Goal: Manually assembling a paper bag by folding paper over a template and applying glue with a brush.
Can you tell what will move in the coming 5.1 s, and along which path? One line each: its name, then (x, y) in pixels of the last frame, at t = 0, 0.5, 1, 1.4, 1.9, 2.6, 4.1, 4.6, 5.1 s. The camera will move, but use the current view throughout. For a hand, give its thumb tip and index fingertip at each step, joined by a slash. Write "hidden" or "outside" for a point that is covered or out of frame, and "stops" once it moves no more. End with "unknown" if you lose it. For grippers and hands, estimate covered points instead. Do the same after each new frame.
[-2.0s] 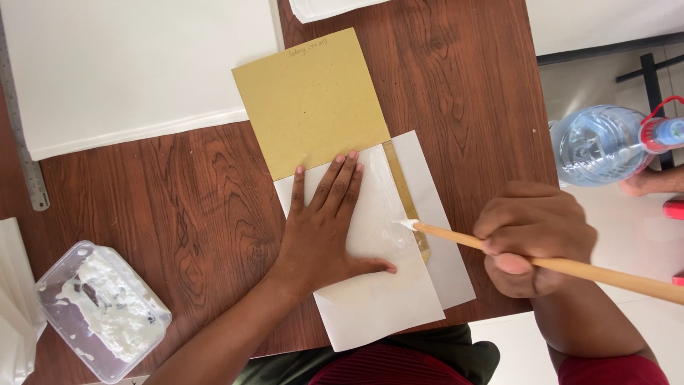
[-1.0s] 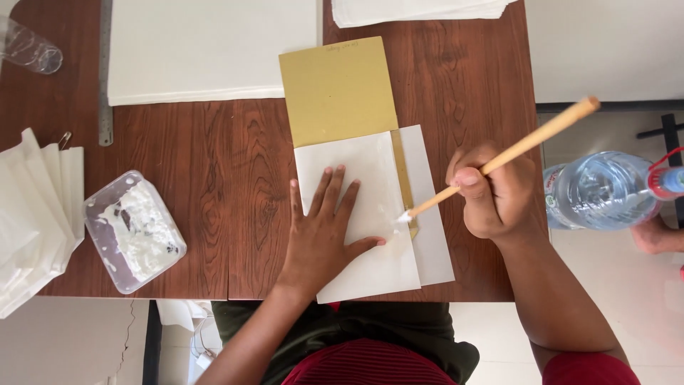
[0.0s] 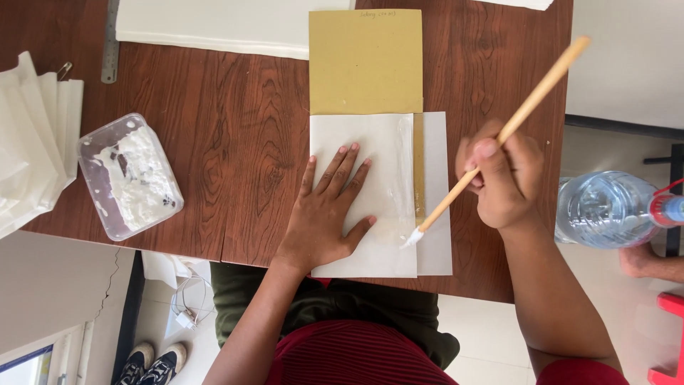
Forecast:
long wooden glue brush: (498, 142) (479, 156) (462, 184) (464, 164) (489, 217) (444, 251) (481, 210) (489, 210) (464, 254)
left hand: (375, 217)/(371, 160) (375, 216)/(371, 163) (378, 209)/(373, 162) (383, 215)/(371, 162) (387, 220)/(373, 161) (387, 226)/(370, 162) stops
right hand: (485, 142)/(471, 168) (460, 159)/(462, 185) (433, 194)/(436, 208) (438, 175)/(440, 194) (509, 208)/(507, 234) (432, 255)/(438, 257) (493, 197)/(482, 222) (496, 203)/(490, 218) (449, 259)/(450, 251)

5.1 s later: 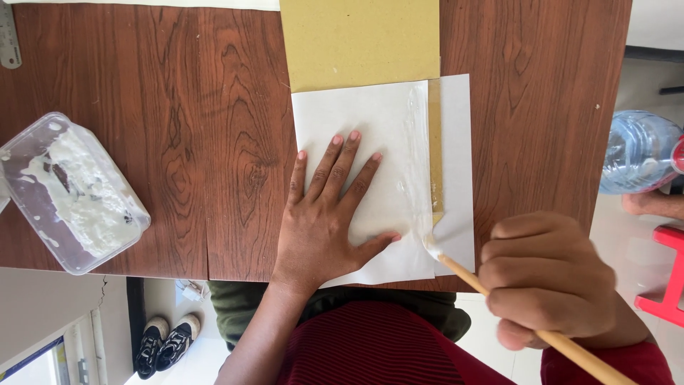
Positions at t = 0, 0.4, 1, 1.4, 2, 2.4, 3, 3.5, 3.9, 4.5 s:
long wooden glue brush: (524, 319) (567, 305) (577, 283) (569, 233) (560, 163) (520, 142) (491, 135) (583, 130) (445, 105) (39, 134)
left hand: (402, 232)/(378, 155) (403, 232)/(379, 155) (403, 233)/(379, 157) (402, 232)/(379, 157) (402, 233)/(379, 157) (403, 232)/(379, 156) (404, 233)/(379, 156) (400, 233)/(378, 156) (376, 229)/(371, 163) (384, 230)/(373, 142)
right hand: (509, 337)/(498, 300) (561, 324)/(529, 302) (591, 301)/(548, 284) (528, 243)/(517, 248) (534, 168)/(516, 188) (498, 157)/(490, 188) (471, 140)/(469, 169) (655, 76)/(601, 113) (483, 70)/(476, 81) outside/(19, 135)

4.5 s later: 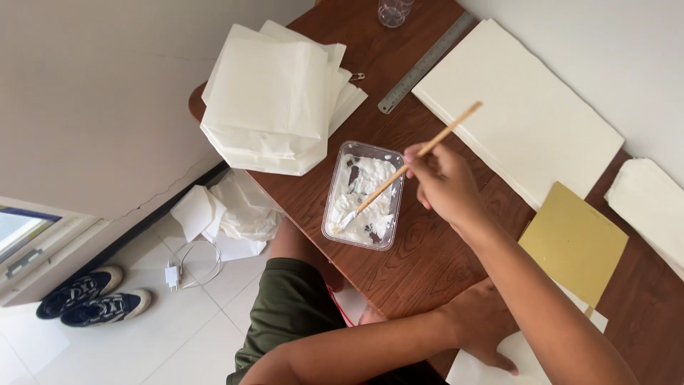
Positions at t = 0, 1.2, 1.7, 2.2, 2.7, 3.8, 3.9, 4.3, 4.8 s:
long wooden glue brush: (408, 166) (390, 161) stops
white paper bag sheet: (524, 348) (519, 348) (524, 354) (534, 350) (518, 345) (525, 338) (525, 338) (542, 344) (537, 336)
left hand: (517, 376)/(546, 315) (526, 384)/(544, 332) (534, 350)/(554, 314) (551, 355)/(576, 314) (547, 349)/(578, 316) (551, 356)/(581, 312) (550, 355)/(580, 312) (549, 355)/(577, 314) outside/(579, 332)
right hand: (410, 161)/(406, 161) outside outside outside (575, 384)/(570, 384) (557, 376)/(563, 360) (555, 377)/(562, 360) outside outside

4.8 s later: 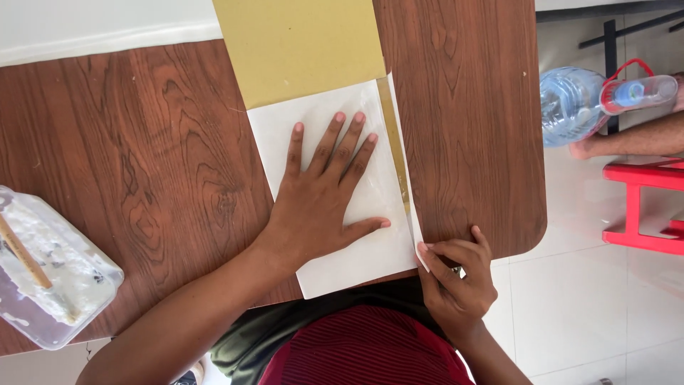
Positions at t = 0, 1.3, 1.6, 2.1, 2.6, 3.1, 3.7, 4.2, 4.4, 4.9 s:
left hand: (393, 223)/(374, 133) (391, 217)/(382, 134) (389, 218)/(380, 133) (389, 219)/(370, 128) (387, 216)/(367, 128) (368, 176)/(349, 103) (369, 175)/(356, 101) (373, 168)/(357, 95) stops
right hand: (422, 249)/(420, 250) (403, 257)/(402, 265) (400, 258)/(397, 265) (399, 263)/(394, 268) (455, 301)/(424, 267) (406, 143)/(403, 83) (397, 143)/(381, 90) (391, 147)/(369, 102) (391, 148)/(369, 104) (399, 171)/(378, 118)

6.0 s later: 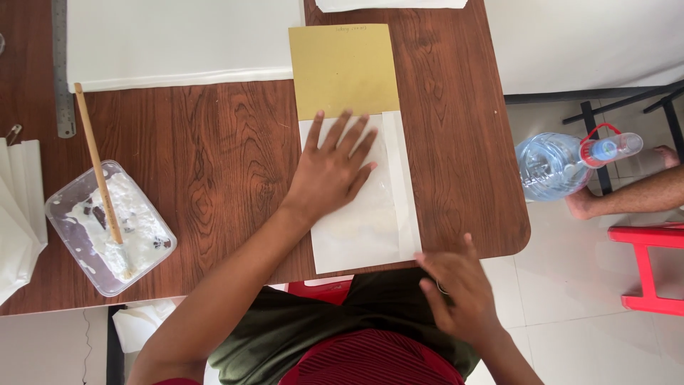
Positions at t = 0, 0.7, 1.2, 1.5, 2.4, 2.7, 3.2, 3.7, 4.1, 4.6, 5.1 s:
white paper bag sheet: (359, 190) (358, 196) (360, 194) (362, 199) (354, 212) (346, 214) (344, 210) (344, 206) stops
yellow cardboard template: (346, 94) (346, 94) (346, 94) (346, 94) (339, 122) (327, 124) (314, 128) (325, 124) (323, 119) stops
left hand: (377, 168)/(373, 135) (351, 273)/(364, 239) (346, 259)/(356, 246) (355, 260)/(364, 256) (348, 252)/(354, 213) (338, 229)/(357, 225) (352, 203)/(350, 214) (354, 205)/(342, 216) (346, 191)/(339, 198) (339, 199)/(341, 195) (339, 191)/(342, 194)
right hand: (423, 282)/(417, 258) (409, 266)/(419, 241) (417, 254)/(418, 261) (426, 256)/(424, 257) (406, 249)/(392, 206) (391, 227)/(381, 191) (389, 212)/(377, 203) (369, 213)/(380, 219) (360, 205)/(371, 209) (360, 201)/(360, 197) (360, 196)/(365, 200)

